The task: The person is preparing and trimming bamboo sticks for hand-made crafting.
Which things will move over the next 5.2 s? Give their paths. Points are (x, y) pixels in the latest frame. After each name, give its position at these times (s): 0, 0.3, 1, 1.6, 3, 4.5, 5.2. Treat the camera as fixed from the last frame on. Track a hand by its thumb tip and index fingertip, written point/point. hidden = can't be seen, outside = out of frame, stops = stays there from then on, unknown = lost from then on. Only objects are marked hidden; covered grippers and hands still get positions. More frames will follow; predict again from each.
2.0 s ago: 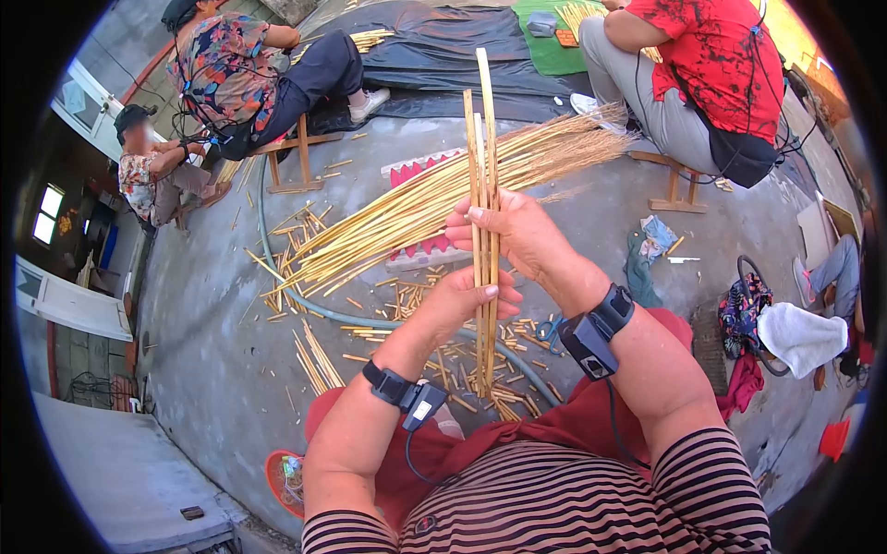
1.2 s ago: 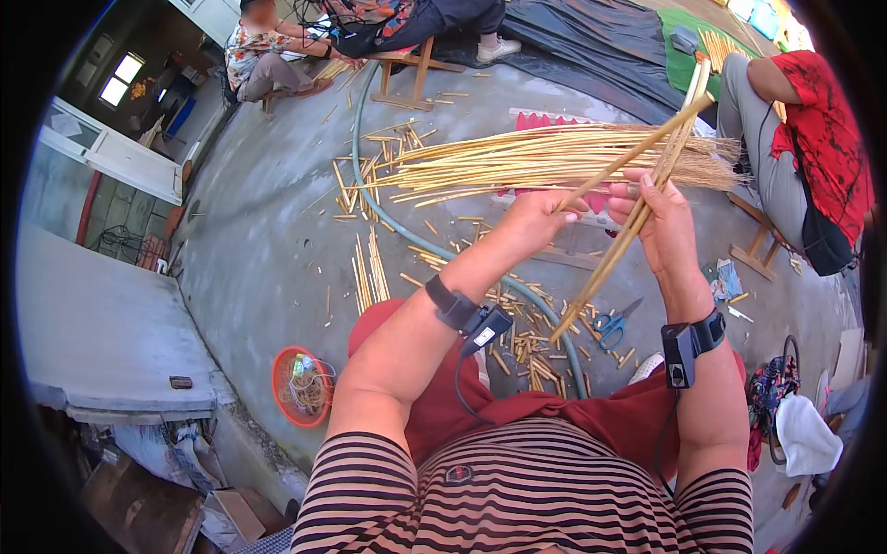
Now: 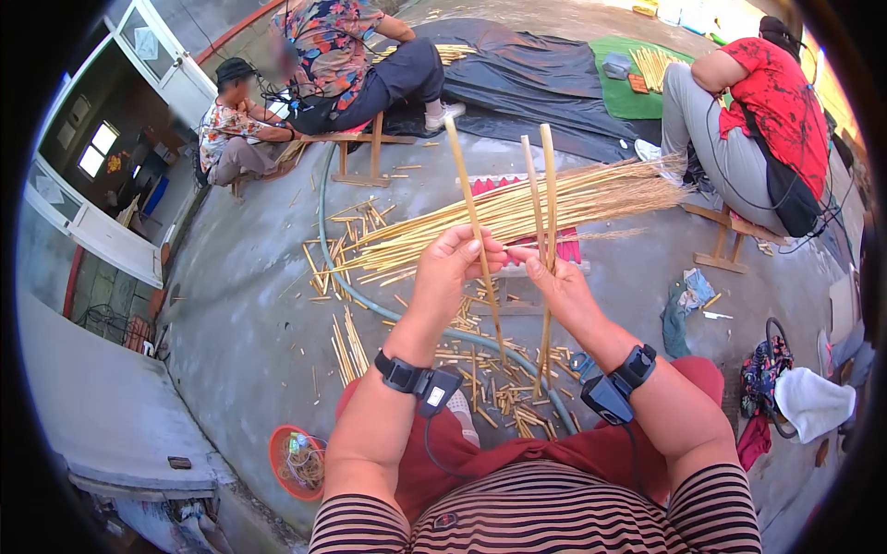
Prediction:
small bunch of trimmed bamboo sticks: (546, 249) (542, 264) (534, 281) (523, 245) (444, 230) (439, 245) (417, 259)
left hand: (478, 240)/(489, 232) (534, 270)/(543, 263) (493, 306)/(506, 300) (480, 245)/(480, 201) (463, 217)/(472, 212) (425, 207)/(438, 199) (372, 201)/(388, 198)
right hand: (526, 261)/(514, 252) (534, 253)/(511, 247) (536, 279)/(516, 283) (523, 304)/(519, 318) (522, 269)/(486, 297) (491, 365)/(483, 367) (495, 376)/(488, 377)

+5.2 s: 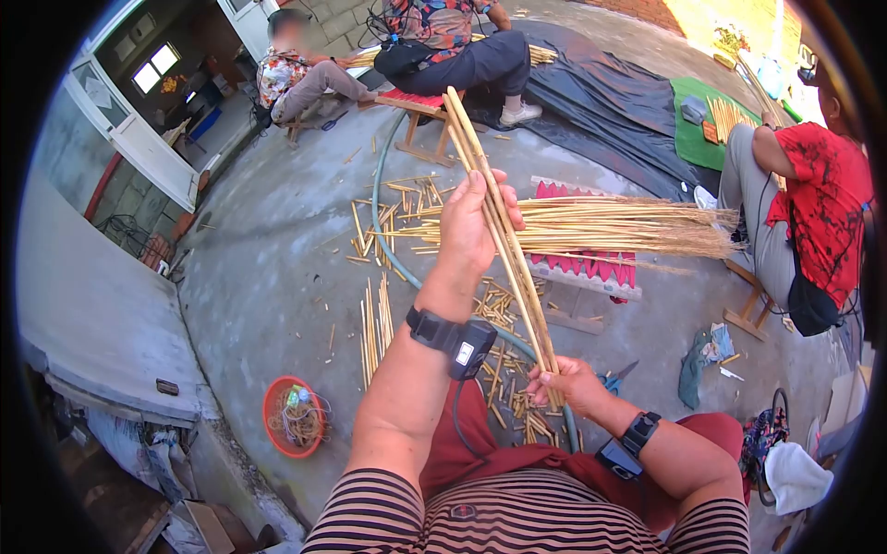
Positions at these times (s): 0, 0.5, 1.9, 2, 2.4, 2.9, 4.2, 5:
small bunch of trimmed bamboo sticks: (504, 242) (486, 252) (532, 276) (538, 287) (564, 281) (547, 230) (505, 219) (497, 248)
left hand: (480, 173)/(496, 175) (434, 159)/(451, 165) (512, 202)/(515, 192) (514, 203)/(517, 196) (561, 238)/(568, 239) (567, 238)/(572, 238) (495, 183)/(503, 182) (473, 178)/(482, 180)
right hand: (541, 375)/(533, 375) (557, 360)/(523, 380) (560, 357)/(554, 363) (564, 362)/(552, 366) (569, 351)/(560, 352) (639, 300)/(605, 299) (547, 365)/(543, 371) (543, 392)/(538, 397)

